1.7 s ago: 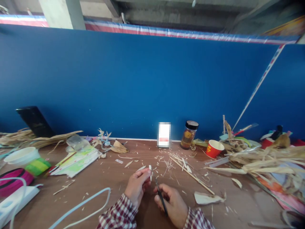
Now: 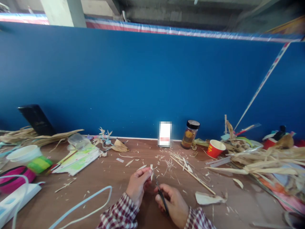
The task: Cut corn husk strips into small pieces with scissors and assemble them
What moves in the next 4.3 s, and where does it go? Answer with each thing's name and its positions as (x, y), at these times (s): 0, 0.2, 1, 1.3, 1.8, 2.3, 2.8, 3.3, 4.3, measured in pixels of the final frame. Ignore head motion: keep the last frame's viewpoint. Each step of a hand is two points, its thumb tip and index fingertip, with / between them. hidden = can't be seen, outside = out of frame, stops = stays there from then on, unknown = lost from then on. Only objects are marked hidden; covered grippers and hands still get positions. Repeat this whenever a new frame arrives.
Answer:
black-handled scissors: (161, 193) (161, 193) (161, 192) (161, 192) (161, 190) (161, 191) (160, 192) (160, 193) (163, 188)
small pale corn husk piece: (152, 170) (152, 170) (152, 170) (152, 170) (148, 172) (149, 168) (151, 169) (151, 169) (139, 161)
left hand: (153, 170)/(152, 168) (153, 170)/(152, 169) (153, 170)/(152, 168) (153, 170)/(151, 168) (150, 169)/(149, 170) (150, 170)/(149, 169) (152, 169)/(151, 171) (152, 170)/(151, 172) (140, 162)/(140, 161)
right hand: (156, 196)/(154, 194) (156, 196)/(154, 194) (157, 194)/(156, 196) (157, 194)/(156, 197) (158, 193)/(156, 194) (157, 194)/(156, 193) (156, 197)/(154, 195) (156, 196)/(155, 194) (159, 188)/(157, 189)

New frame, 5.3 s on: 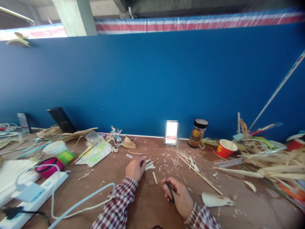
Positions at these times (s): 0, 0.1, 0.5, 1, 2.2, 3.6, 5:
small pale corn husk piece: (146, 161) (146, 161) (147, 160) (144, 162) (145, 161) (172, 153) hidden
left hand: (146, 162)/(146, 160) (147, 162)/(147, 160) (145, 162)/(146, 158) (138, 159)/(139, 158) (143, 162)/(144, 163) (171, 153)/(170, 153) (173, 152)/(175, 152)
right hand: (165, 184)/(163, 184) (164, 185)/(162, 184) (165, 183)/(163, 183) (165, 184)/(163, 183) (164, 185)/(162, 185) (167, 183)/(167, 174) (168, 182)/(168, 174)

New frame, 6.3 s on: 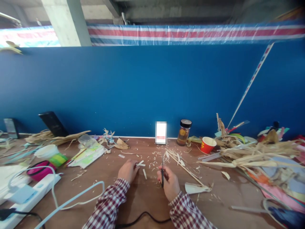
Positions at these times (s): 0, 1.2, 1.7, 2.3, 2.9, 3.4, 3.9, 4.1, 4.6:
black-handled scissors: (163, 174) (157, 179) stops
small pale corn husk piece: (140, 163) (150, 161) (150, 163) (150, 164) (149, 163) (149, 163) (148, 163) (146, 163) (147, 160)
left hand: (138, 166)/(139, 165) (151, 162)/(151, 164) (151, 163)/(150, 165) (150, 163)/(150, 167) (150, 163)/(149, 165) (150, 163)/(149, 166) (149, 162)/(148, 165) (148, 162)/(146, 165) (148, 162)/(147, 162)
right hand: (159, 172)/(158, 169) (153, 180)/(152, 179) stops

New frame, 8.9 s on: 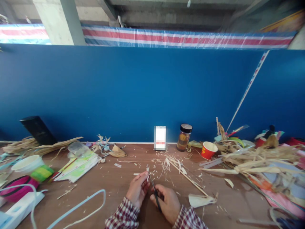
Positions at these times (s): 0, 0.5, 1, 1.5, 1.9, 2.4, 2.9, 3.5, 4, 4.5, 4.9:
small pale corn husk piece: (148, 173) (147, 173) (147, 173) (147, 174) (147, 172) (147, 171) (147, 171) (147, 172) (147, 172) (147, 172) (155, 168)
left hand: (147, 174)/(147, 173) (148, 173)/(147, 173) (148, 173)/(146, 173) (147, 173)/(146, 173) (147, 174)/(147, 170) (146, 173)/(147, 172) (147, 173)/(146, 172) (148, 173)/(146, 172) (147, 173)/(147, 172) (147, 174)/(146, 170) (156, 169)/(154, 167)
right hand: (152, 196)/(151, 195) (152, 195)/(151, 195) (154, 192)/(152, 192) (154, 192)/(152, 192) (152, 194)/(152, 192) (152, 196)/(151, 194) (152, 196)/(151, 195) (152, 195)/(151, 195) (152, 195)/(152, 197) (153, 192)/(152, 192) (155, 198)/(154, 186)

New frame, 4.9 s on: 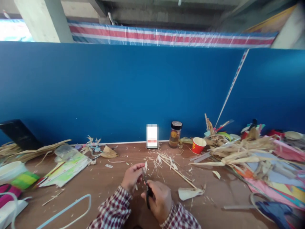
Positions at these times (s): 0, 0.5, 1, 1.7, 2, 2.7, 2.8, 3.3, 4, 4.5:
black-handled scissors: (148, 189) (147, 188) (145, 190) (154, 180) (153, 181) (149, 185) (149, 185) (152, 182) (155, 180) (158, 177)
small pale corn husk piece: (146, 166) (157, 158) hidden hidden hidden hidden hidden hidden hidden hidden
short flat corn husk strip: hidden hidden hidden (130, 173) (131, 173) (135, 171) (136, 170) (145, 179) (146, 184) (147, 179)
left hand: (146, 167)/(145, 165) (156, 156)/(157, 155) (157, 156)/(156, 155) (125, 172)/(127, 171) (132, 173)/(133, 174) (137, 171)/(136, 171) (139, 171)/(138, 169) (145, 180)/(145, 178) (145, 183)/(144, 175) (130, 172)/(127, 163)
right hand: (144, 195)/(144, 184) (145, 193)/(145, 182) (144, 194)/(144, 184) (150, 181)/(149, 176) (150, 182)/(150, 176) (146, 186)/(145, 182) (145, 187)/(145, 183) (145, 186)/(148, 177) (149, 184)/(151, 176) (152, 180)/(154, 173)

